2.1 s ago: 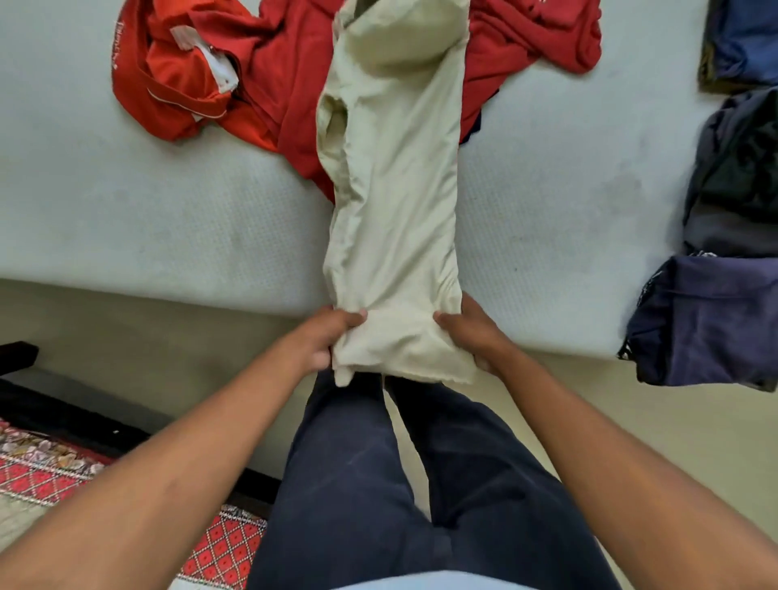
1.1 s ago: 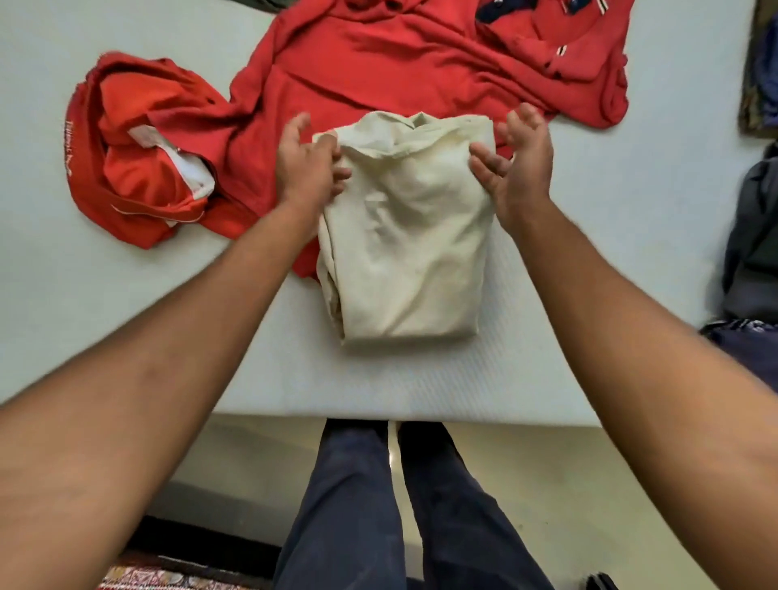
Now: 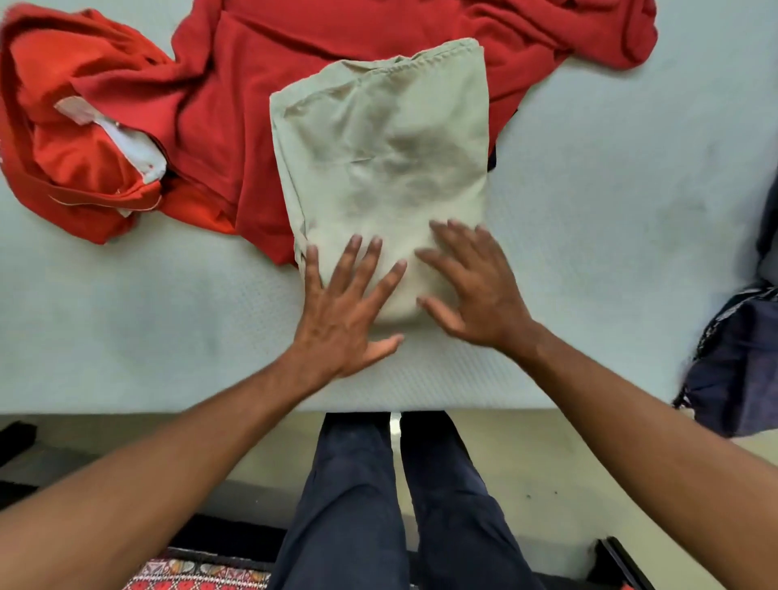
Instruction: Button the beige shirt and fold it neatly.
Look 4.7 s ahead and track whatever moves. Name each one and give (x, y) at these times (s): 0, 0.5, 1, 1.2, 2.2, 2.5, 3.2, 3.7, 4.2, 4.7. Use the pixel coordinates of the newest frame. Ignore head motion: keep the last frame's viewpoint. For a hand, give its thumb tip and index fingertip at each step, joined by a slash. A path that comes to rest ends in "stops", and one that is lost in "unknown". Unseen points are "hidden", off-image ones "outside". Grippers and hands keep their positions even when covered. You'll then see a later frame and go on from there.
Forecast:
light beige shirt: (387, 182) (387, 181) (386, 118) (384, 127) (393, 125) (402, 127) (492, 205) outside outside outside
left hand: (394, 332)/(397, 259) (362, 295)/(360, 277) (301, 35)/(301, 36) (311, 46)/(307, 43) (361, 183)/(347, 135) (362, 208)/(358, 125) (492, 223)/(490, 205) outside outside outside
right hand: (427, 290)/(428, 242) (462, 279)/(448, 264) (467, 45)/(462, 30) (459, 44)/(457, 32) (453, 151)/(471, 119) (465, 147)/(472, 161) (550, 227)/(557, 198) outside outside outside

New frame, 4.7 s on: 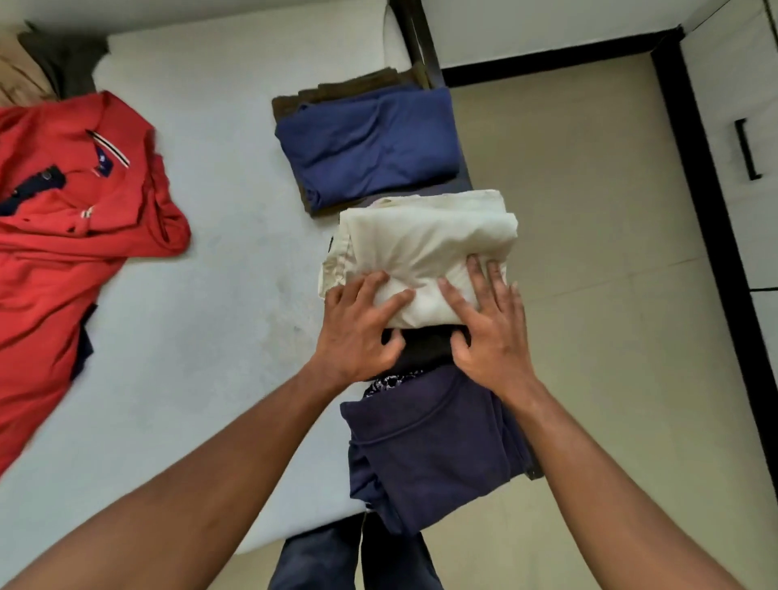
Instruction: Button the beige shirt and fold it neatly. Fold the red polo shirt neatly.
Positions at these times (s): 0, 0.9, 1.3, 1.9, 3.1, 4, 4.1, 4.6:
light beige shirt: (419, 253) (412, 257) (396, 259) stops
red polo shirt: (55, 255) (55, 255) (55, 255) (55, 255) (138, 336) (156, 370) (175, 372) (192, 377)
left hand: (396, 331)/(400, 292) (427, 274)/(401, 226) (317, 282)/(306, 265) (61, 328)/(2, 267) (88, 399)/(88, 391) (110, 576)/(100, 588) (119, 541)/(115, 546) (77, 292)/(52, 243)
right hand: (460, 332)/(445, 277) (421, 246)/(439, 210) (415, 245)/(410, 235) (124, 261)/(104, 218) (196, 331)/(216, 305) (155, 473)/(206, 438) (200, 492)/(245, 462) (200, 296)/(220, 261)

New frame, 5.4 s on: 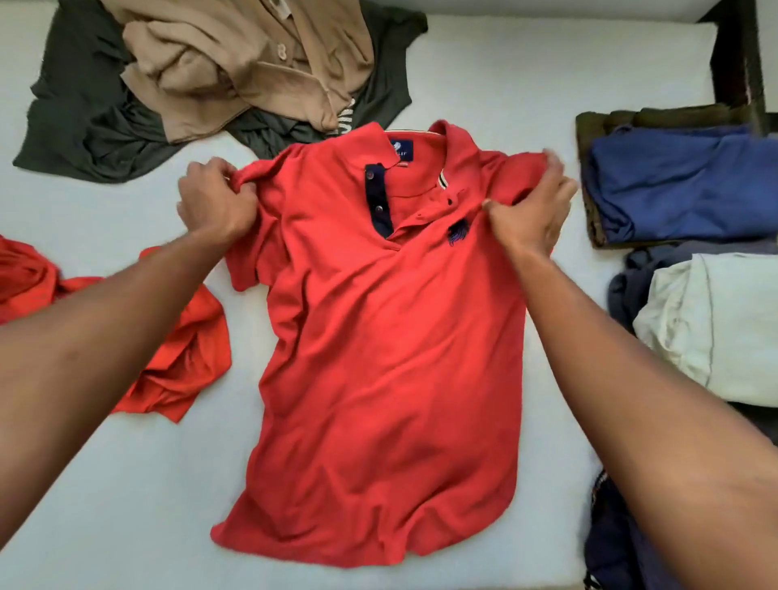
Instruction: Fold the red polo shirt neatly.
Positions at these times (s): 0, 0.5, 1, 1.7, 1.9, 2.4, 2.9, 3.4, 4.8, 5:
red polo shirt: (395, 341) (396, 336) (415, 445) (417, 476) (421, 462) (428, 465) (405, 477) (440, 467) (379, 340) (371, 335)
crumpled navy blue garment: (348, 267) (348, 267) (348, 267) (348, 267) (353, 254) (294, 263) (27, 200) stops
left hand: (248, 186)/(242, 186) (310, 236)/(297, 229) (364, 456)/(388, 441) (430, 420)/(446, 392) (376, 369)/(409, 305) (175, 296)/(170, 263) (391, 373)/(377, 327) (390, 379)/(391, 337) (237, 183)/(207, 124) (306, 353)/(271, 313)
right hand: (490, 204)/(544, 165) (479, 208)/(484, 190) (526, 399)/(518, 381) (491, 433)/(491, 426) (535, 407)/(537, 393) (556, 367)/(561, 379) (411, 346)/(410, 328) (473, 364)/(467, 344) (508, 163)/(543, 113) (468, 324)/(506, 298)

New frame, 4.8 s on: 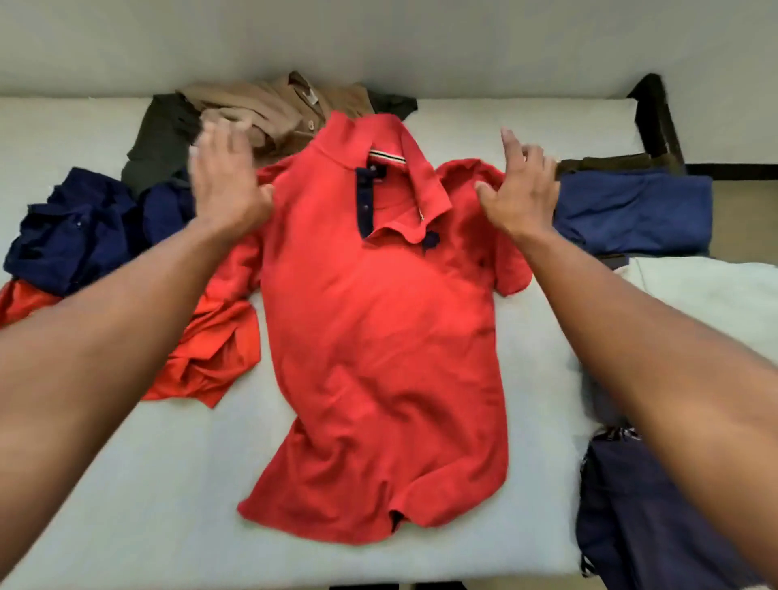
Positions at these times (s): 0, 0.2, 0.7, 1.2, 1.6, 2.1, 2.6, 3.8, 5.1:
red polo shirt: (383, 328) (376, 330) (379, 327) (373, 352) (376, 366) (378, 373) (395, 351) (408, 333) (366, 345)
left hand: (280, 206)/(261, 168) (324, 342)/(296, 312) (283, 462)/(271, 475) (223, 557)/(212, 558) (266, 513)/(246, 486) (438, 334)/(446, 290) (501, 288)/(495, 237) (490, 225)/(506, 221) (467, 399)/(474, 365)
right hand: (475, 190)/(498, 156) (455, 318)/(486, 298) (478, 476)/(485, 463) (523, 516)/(530, 523) (524, 526)/(521, 500) (508, 263)/(513, 281) (527, 277)/(547, 264) (508, 270)/(510, 248) (492, 491)/(504, 496)

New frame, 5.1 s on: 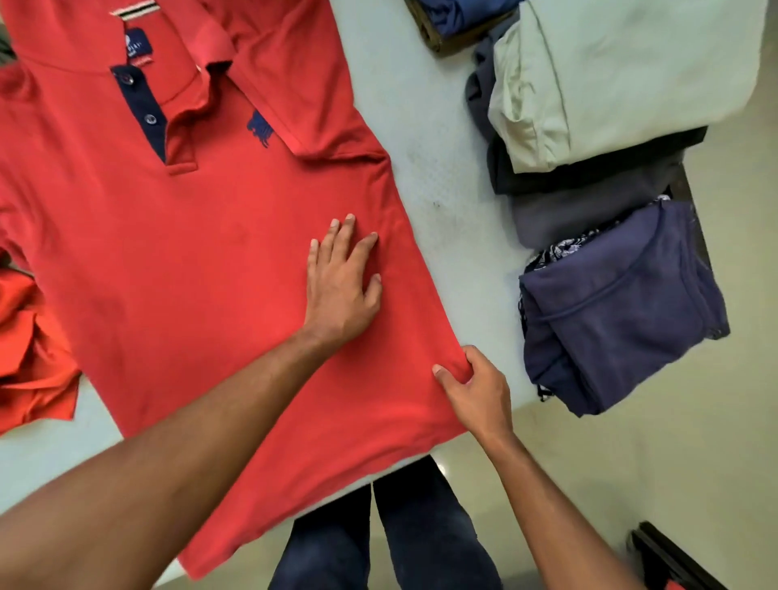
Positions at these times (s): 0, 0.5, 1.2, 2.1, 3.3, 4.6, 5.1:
red polo shirt: (231, 268) (247, 275) (176, 278) (147, 279) (223, 266) (219, 300) (180, 311)
orange-red shirt with white trim: (30, 353) (30, 353) outside outside stops
left hand: (376, 283)/(373, 240) (194, 314)/(201, 297) (18, 297)/outside outside (314, 188)/(297, 169) (369, 390)/(369, 375) (209, 528)/(226, 493)
right hand: (434, 366)/(448, 366) (312, 296)/(301, 289) outside outside (318, 62)/(350, 45) (234, 23)/(239, 46) outside

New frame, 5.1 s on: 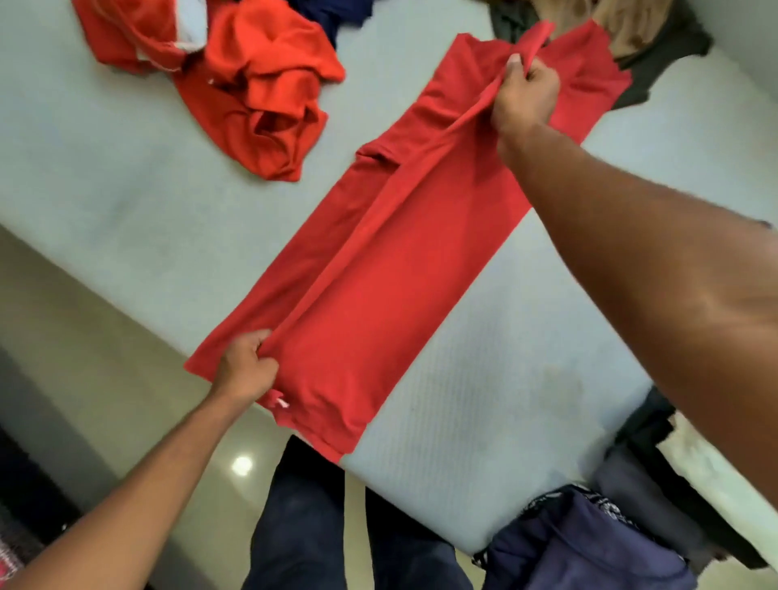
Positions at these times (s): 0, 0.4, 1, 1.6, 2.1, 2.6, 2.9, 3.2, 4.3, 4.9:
red polo shirt: (413, 249) (398, 233) (416, 219) (396, 232) (373, 285) (378, 277) (407, 241) (419, 235) (427, 217) (376, 294)
left hand: (262, 367)/(281, 357) (213, 336)/(223, 335) (247, 331)/(230, 310) (242, 332)/(233, 333) (196, 404)/(196, 380) (248, 310)/(261, 286) (392, 130)/(402, 132) (409, 118)/(406, 116) (325, 268)/(348, 263) (349, 235)/(360, 241)
right hand: (508, 68)/(497, 83) (460, 55)/(452, 55) (385, 323)/(412, 310) (326, 397)/(342, 387) (307, 474)/(326, 441) (383, 405)/(380, 384) (522, 229)/(519, 218) (539, 233)/(532, 228) (407, 331)/(399, 309) (438, 317)/(434, 302)

